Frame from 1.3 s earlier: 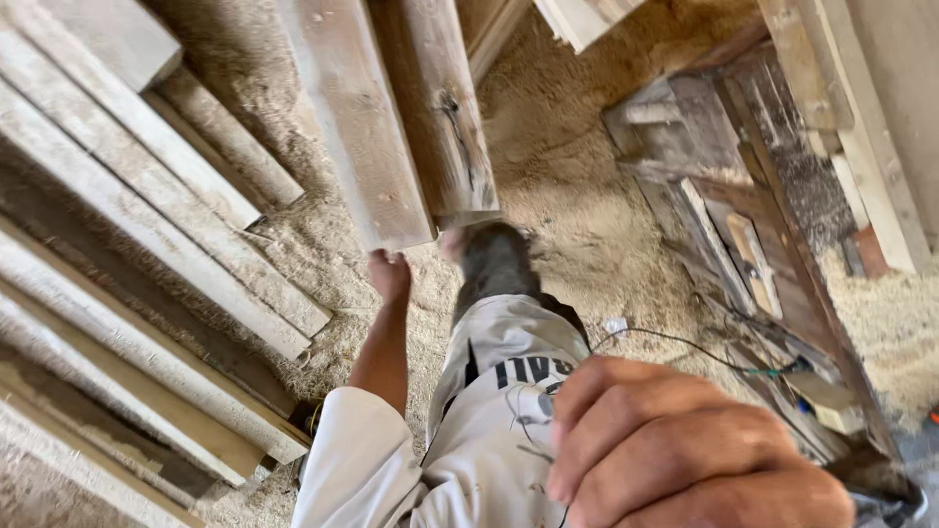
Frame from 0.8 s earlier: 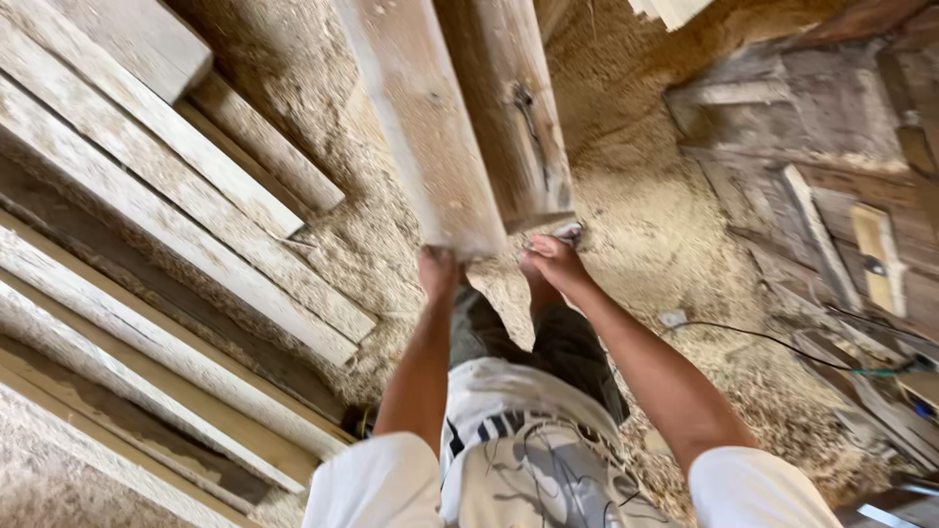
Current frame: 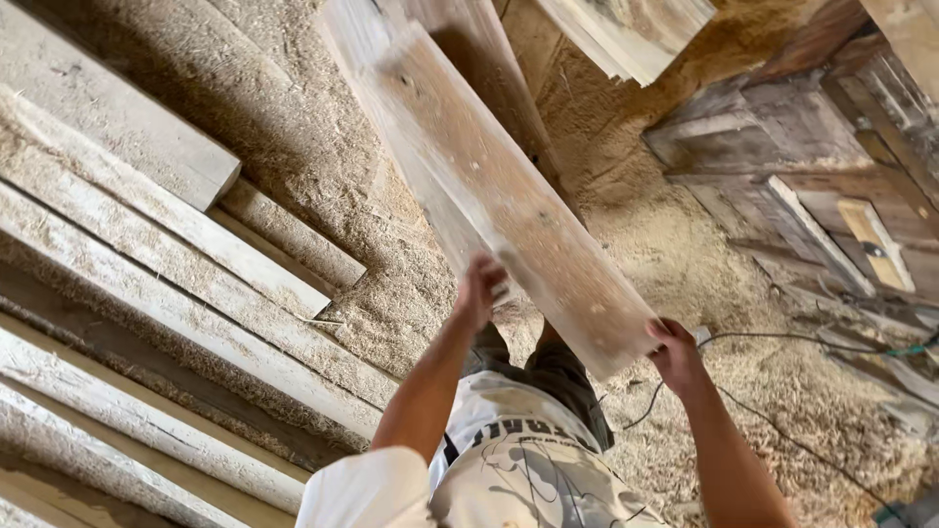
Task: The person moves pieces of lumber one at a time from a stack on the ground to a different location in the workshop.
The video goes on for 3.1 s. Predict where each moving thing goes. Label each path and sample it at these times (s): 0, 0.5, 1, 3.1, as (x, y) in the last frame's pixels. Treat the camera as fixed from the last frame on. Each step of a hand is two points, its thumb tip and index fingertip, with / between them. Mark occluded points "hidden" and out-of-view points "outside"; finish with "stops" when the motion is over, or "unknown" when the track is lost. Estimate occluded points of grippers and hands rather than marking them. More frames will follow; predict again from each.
light brown wooden plank: (509, 202) (627, 299) (852, 276) outside
left hand: (483, 257)/(501, 264) (446, 214)/(485, 221) (497, 171)/(545, 157) outside
right hand: (651, 321)/(646, 314) (706, 437)/(699, 429) (717, 406)/(709, 403) (752, 256)/(751, 246)

